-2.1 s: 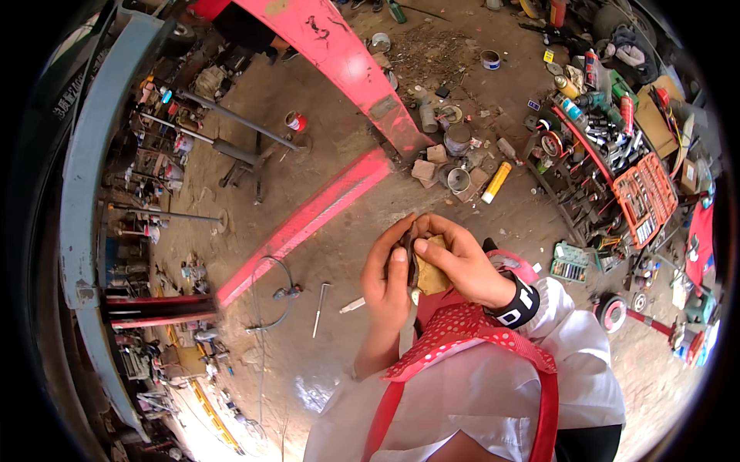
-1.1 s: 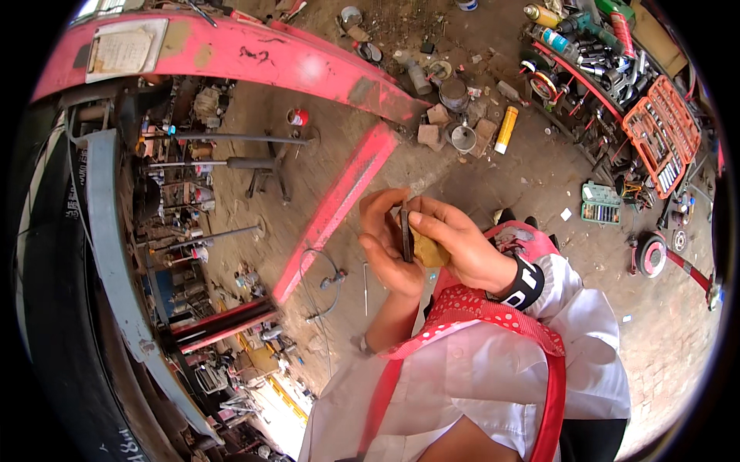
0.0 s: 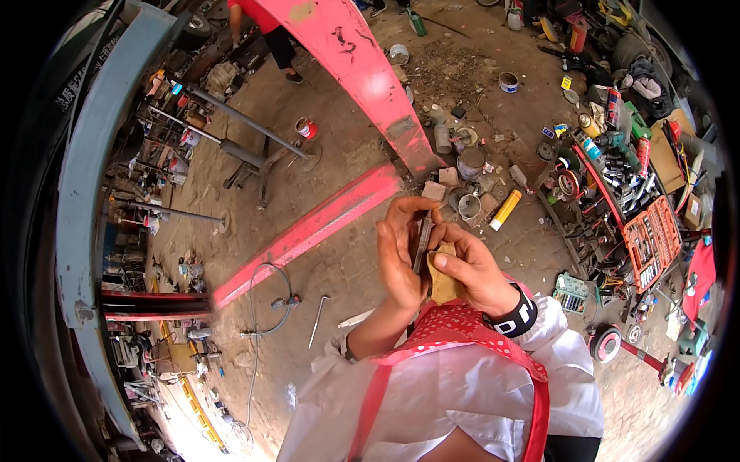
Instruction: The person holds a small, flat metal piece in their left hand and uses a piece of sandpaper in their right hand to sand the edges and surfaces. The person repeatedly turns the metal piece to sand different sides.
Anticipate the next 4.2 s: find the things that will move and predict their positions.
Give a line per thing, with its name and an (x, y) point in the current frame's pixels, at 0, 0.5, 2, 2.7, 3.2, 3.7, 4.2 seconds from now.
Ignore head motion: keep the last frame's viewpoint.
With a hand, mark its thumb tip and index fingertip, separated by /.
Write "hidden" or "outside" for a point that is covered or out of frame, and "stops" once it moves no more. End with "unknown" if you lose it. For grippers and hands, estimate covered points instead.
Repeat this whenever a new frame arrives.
small flat metal piece: (422, 244) (409, 260) (427, 290) (394, 292) (395, 305) (395, 311) (389, 307)
folded yellow sandpaper: (444, 275) (431, 281) (450, 306) (425, 301) (425, 296) (427, 305) (421, 298)
left hand: (373, 222)/(432, 206) (369, 242)/(406, 211) (404, 257)/(418, 260) (357, 266)/(382, 277) (355, 287)/(380, 292) (357, 294)/(381, 302) (351, 295)/(378, 301)
right hand: (437, 255)/(429, 248) (417, 253)/(409, 259) (438, 294)/(440, 288) (415, 300)/(415, 290) (409, 307)/(419, 293) (407, 316)/(422, 299) (404, 313)/(421, 298)

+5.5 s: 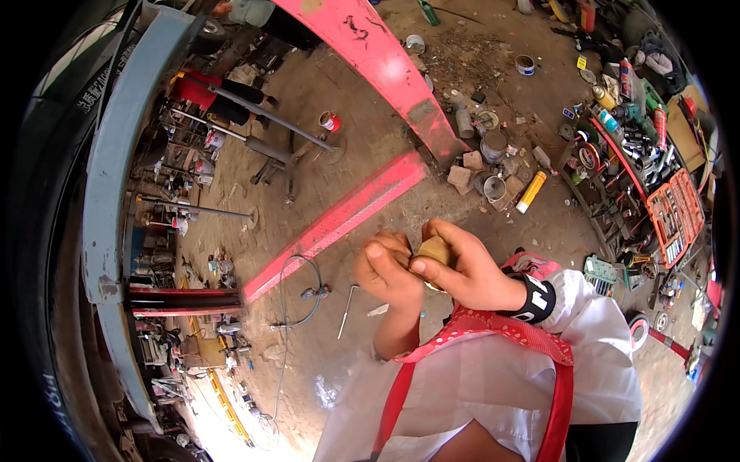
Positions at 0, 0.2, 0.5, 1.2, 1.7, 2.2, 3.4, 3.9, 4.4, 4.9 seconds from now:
small flat metal piece: (401, 260) (397, 258) (399, 259) (405, 268) (419, 270) (414, 266) (407, 276) (393, 263) (398, 263) (399, 269)
folded yellow sandpaper: (434, 252) (425, 248) (427, 249) (436, 264) (431, 243) (443, 260) (436, 267) stops
left hand: (374, 245)/(400, 252) (370, 247)/(398, 254) (369, 248)/(397, 257) (375, 246)/(404, 260) (379, 238)/(407, 254) (381, 237)/(406, 257) (373, 242)/(400, 264) (349, 238)/(378, 255) (356, 236)/(381, 254) (359, 244)/(387, 264)
right hand: (414, 264)/(428, 248) (409, 267)/(421, 248) (410, 266)/(425, 251) (416, 277)/(430, 259) (416, 260)/(430, 243) (423, 266)/(435, 251) (419, 275)/(432, 260) (418, 273)/(426, 266) (418, 276)/(430, 266) (417, 281)/(430, 272)

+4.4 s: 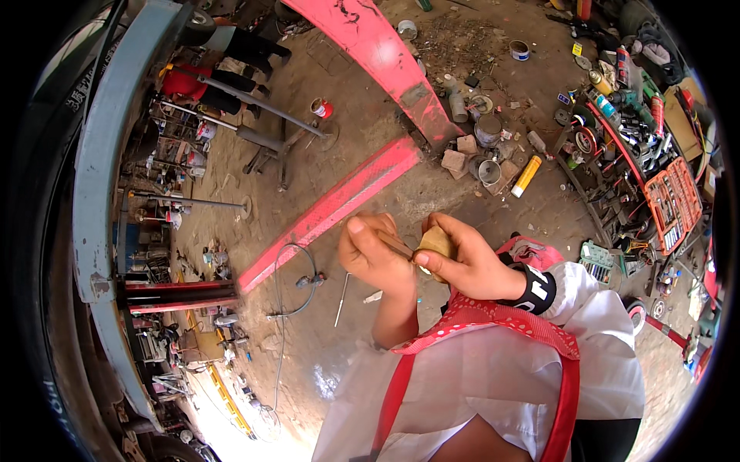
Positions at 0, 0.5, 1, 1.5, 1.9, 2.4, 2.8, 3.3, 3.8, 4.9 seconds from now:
small flat metal piece: (394, 245) (396, 251) (400, 242) (400, 234) (415, 244) (410, 243) (421, 244) (416, 252) (413, 245) (412, 236)
folded yellow sandpaper: (435, 245) (431, 248) (434, 235) (438, 231) (433, 220) (448, 223) (448, 228) (445, 241) (438, 237) (441, 235)
left hand: (348, 217)/(376, 236) (352, 225)/(382, 247) (360, 218)/(388, 240) (355, 205)/(382, 226) (367, 208)/(394, 231) (368, 201)/(397, 230) (382, 206)/(410, 227) (379, 220)/(413, 234) (379, 203)/(409, 226) (370, 200)/(405, 218)
right hand: (416, 258)/(428, 248) (415, 263)/(428, 254) (416, 252)/(425, 236) (419, 243)/(434, 233) (415, 233)/(425, 221) (446, 203)/(442, 221) (447, 209)/(446, 228) (435, 217)/(428, 231) (444, 220)/(419, 233) (436, 235)/(427, 228)

